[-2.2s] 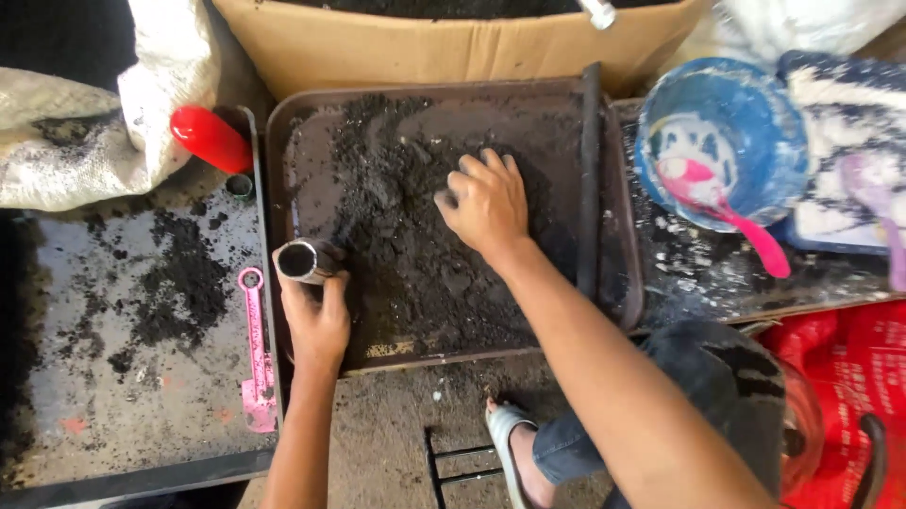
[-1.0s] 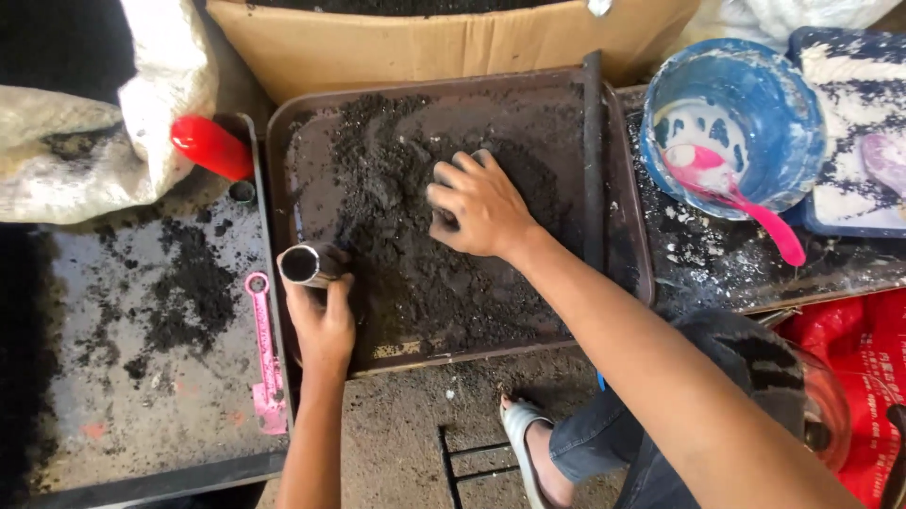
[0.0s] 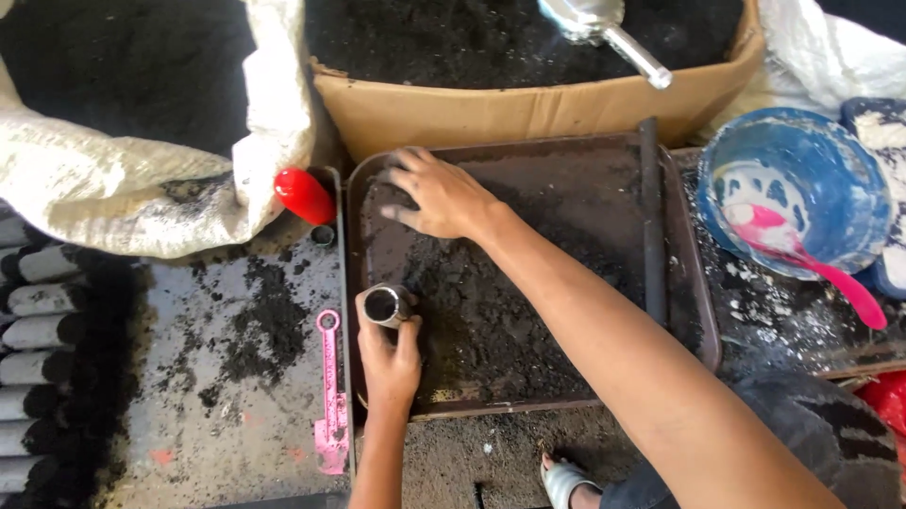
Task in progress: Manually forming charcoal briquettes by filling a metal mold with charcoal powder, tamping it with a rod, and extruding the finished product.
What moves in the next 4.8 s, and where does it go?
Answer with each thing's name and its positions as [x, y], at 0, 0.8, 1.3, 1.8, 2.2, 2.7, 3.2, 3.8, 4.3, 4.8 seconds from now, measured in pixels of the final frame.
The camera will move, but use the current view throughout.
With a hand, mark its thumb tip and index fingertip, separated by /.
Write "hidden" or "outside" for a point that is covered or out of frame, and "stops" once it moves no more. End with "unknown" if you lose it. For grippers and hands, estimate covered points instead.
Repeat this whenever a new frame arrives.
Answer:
metal tube mold: [386, 304] [379, 307] [370, 312] [370, 309] [370, 303] [373, 303] [423, 291] stops
pile of damp charcoal mixture: [488, 290] [494, 281] [531, 258] [512, 282] [537, 258] [538, 261] [530, 278] [528, 268] [537, 272] [530, 273]
left hand: [410, 315]/[397, 301] [404, 319]/[388, 306] [395, 311]/[381, 305] [399, 311]/[385, 293] [399, 311]/[385, 292] [405, 313]/[387, 298] [443, 296]/[417, 256] [454, 298]/[436, 268] stops
right hand: [382, 216]/[393, 183] [517, 325]/[488, 289] [438, 315]/[410, 287] [430, 229]/[450, 176] [451, 325]/[446, 262] [459, 291]/[473, 286] [498, 202]/[528, 180] [534, 229]/[550, 199] [564, 263]/[572, 259] [556, 271]/[559, 238]

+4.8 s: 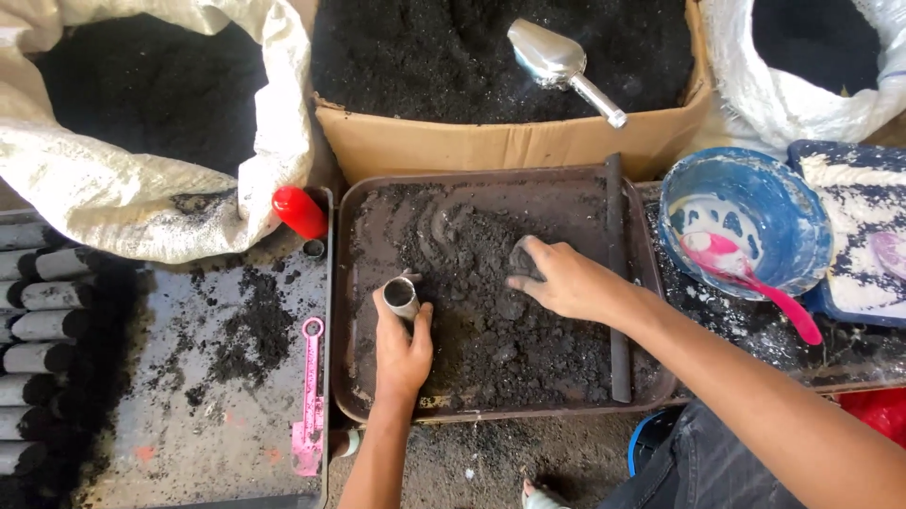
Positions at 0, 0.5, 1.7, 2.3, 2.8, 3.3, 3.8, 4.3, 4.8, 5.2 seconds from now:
metal tube mold: [402, 298] [384, 309] [384, 308] [386, 309] [384, 311] [386, 309] [389, 308] [386, 312] [384, 317] [388, 308]
pile of damp charcoal mixture: [498, 290] [500, 293] [496, 291] [497, 295] [486, 295] [486, 292] [476, 303] [465, 272] [463, 275] [478, 270]
left hand: [425, 303]/[409, 283] [408, 321]/[396, 297] [406, 315]/[395, 306] [407, 316]/[395, 306] [405, 317]/[393, 307] [404, 318]/[393, 304] [409, 317]/[394, 301] [399, 325]/[387, 304] stops
right hand: [520, 287]/[527, 259] [527, 300]/[535, 288] [527, 287]/[531, 287] [526, 258]/[524, 277] [521, 235]/[527, 259] [518, 236]/[532, 286] [463, 289]/[469, 263] [367, 332]/[368, 304] [369, 324]/[364, 314] [397, 335]/[382, 312]

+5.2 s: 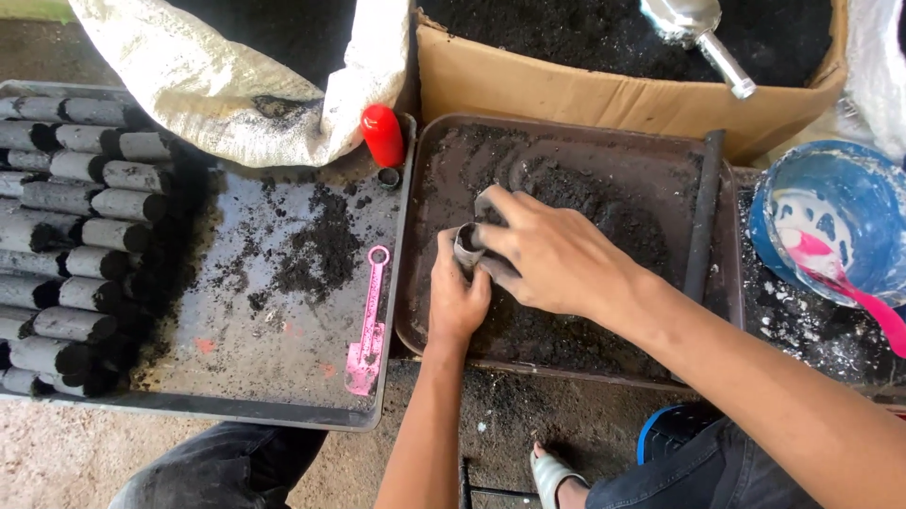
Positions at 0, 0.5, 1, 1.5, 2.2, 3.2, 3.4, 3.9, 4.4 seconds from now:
pile of damp charcoal mixture: [595, 215] [586, 238] [592, 241] [596, 226] [607, 212] [601, 227] [593, 231] [590, 227] [599, 215]
right hand: [496, 268]/[481, 242] [589, 343]/[573, 315] [570, 351]/[546, 322] [542, 296]/[534, 291] [489, 240]/[480, 212] [547, 306]/[524, 272] [560, 315]/[532, 289] [562, 286]/[549, 287] [543, 266]/[537, 262]

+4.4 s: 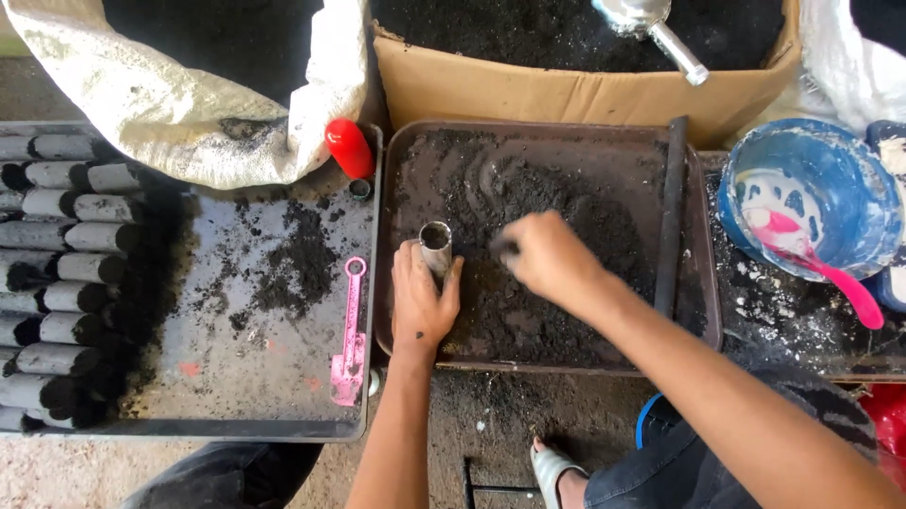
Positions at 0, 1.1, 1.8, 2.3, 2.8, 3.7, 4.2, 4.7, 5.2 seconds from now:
dark tamping rod: [670, 233] [670, 233] [683, 250] [695, 237] [799, 66] [550, 129] [421, 154] [392, 188] [419, 148]
pile of damp charcoal mixture: [559, 215] [569, 245] stops
left hand: [463, 264]/[435, 256] [460, 277]/[422, 246] [467, 267]/[446, 243] [468, 267]/[445, 257] [465, 268]/[436, 247] [458, 271]/[434, 265] [456, 275]/[426, 259] [450, 267]/[437, 245] [511, 116]/[473, 159]
right hand: [510, 268]/[504, 265] [468, 274]/[447, 250] [677, 233]/[690, 213] [633, 232]/[648, 216] [789, 21]/[776, 77] [439, 98]/[462, 166] [341, 152]/[383, 221] [334, 191]/[376, 228] [371, 195]/[398, 228]

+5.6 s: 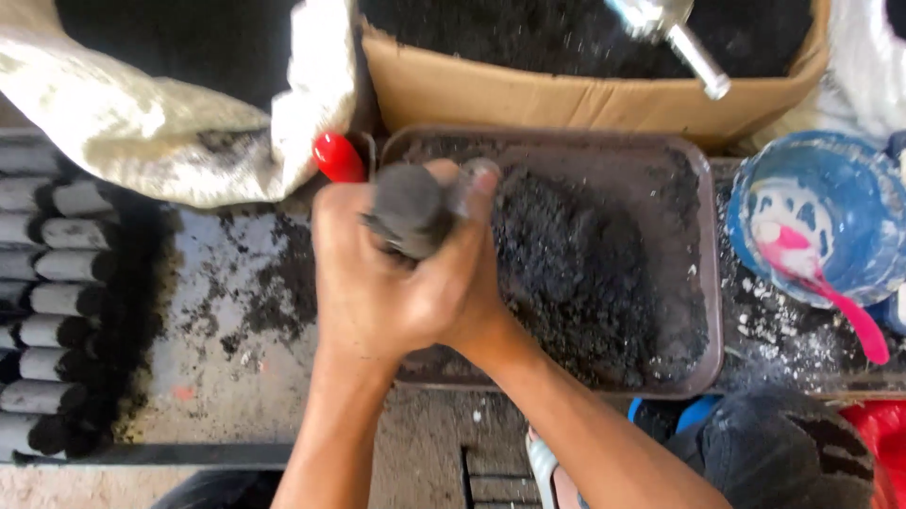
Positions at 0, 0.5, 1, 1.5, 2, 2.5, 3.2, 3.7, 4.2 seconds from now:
metal tube mold: hidden hidden [424, 282] [429, 275] [424, 273] [423, 278] [426, 297] [428, 311] [414, 332]
dark tamping rod: [409, 233] [480, 227] [453, 242] [464, 233] [459, 237] [457, 226] [378, 235] [521, 347] outside
left hand: [499, 196]/[455, 260] [495, 330]/[444, 239] [465, 269]/[451, 288] [458, 278]/[443, 289] [446, 277]/[442, 281] [451, 270]/[439, 285] [434, 268]/[422, 276] [414, 304]/[413, 307] [393, 312]/[414, 293]
right hand: [358, 196]/[382, 226] [419, 218]/[430, 222] [384, 252]/[415, 267] [384, 229]/[428, 268] [378, 236]/[412, 270] [371, 238]/[424, 279] [314, 246]/[387, 280] [434, 337]/[475, 375] unknown

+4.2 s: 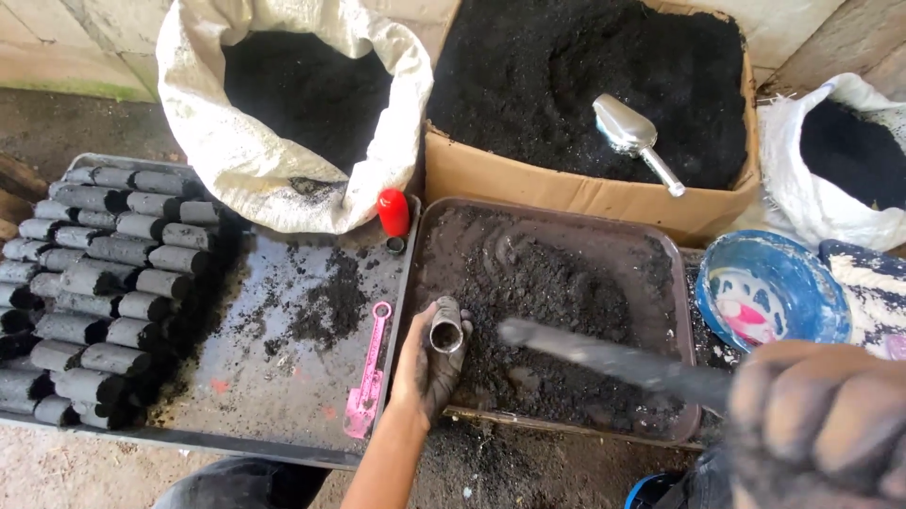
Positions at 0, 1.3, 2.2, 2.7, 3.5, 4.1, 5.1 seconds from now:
metal tube mold: [446, 328] [471, 325] [446, 330] hidden hidden [459, 327] [454, 321]
dark tamping rod: [665, 376] [619, 317] [494, 251] [443, 263] [473, 242] [579, 294] [462, 313]
left hand: [434, 305]/[448, 300] [458, 304]/[462, 312] [466, 339]/[450, 319] [434, 340]/[431, 292] [462, 277]/[441, 218] [469, 330]/[472, 315] [463, 335]/[476, 308]
right hand: [870, 467]/[848, 489] [540, 311]/[558, 347] [437, 253]/[460, 283] [401, 273]/[425, 298] [421, 257]/[455, 283] [607, 331]/[634, 279] [416, 300]/[452, 320]

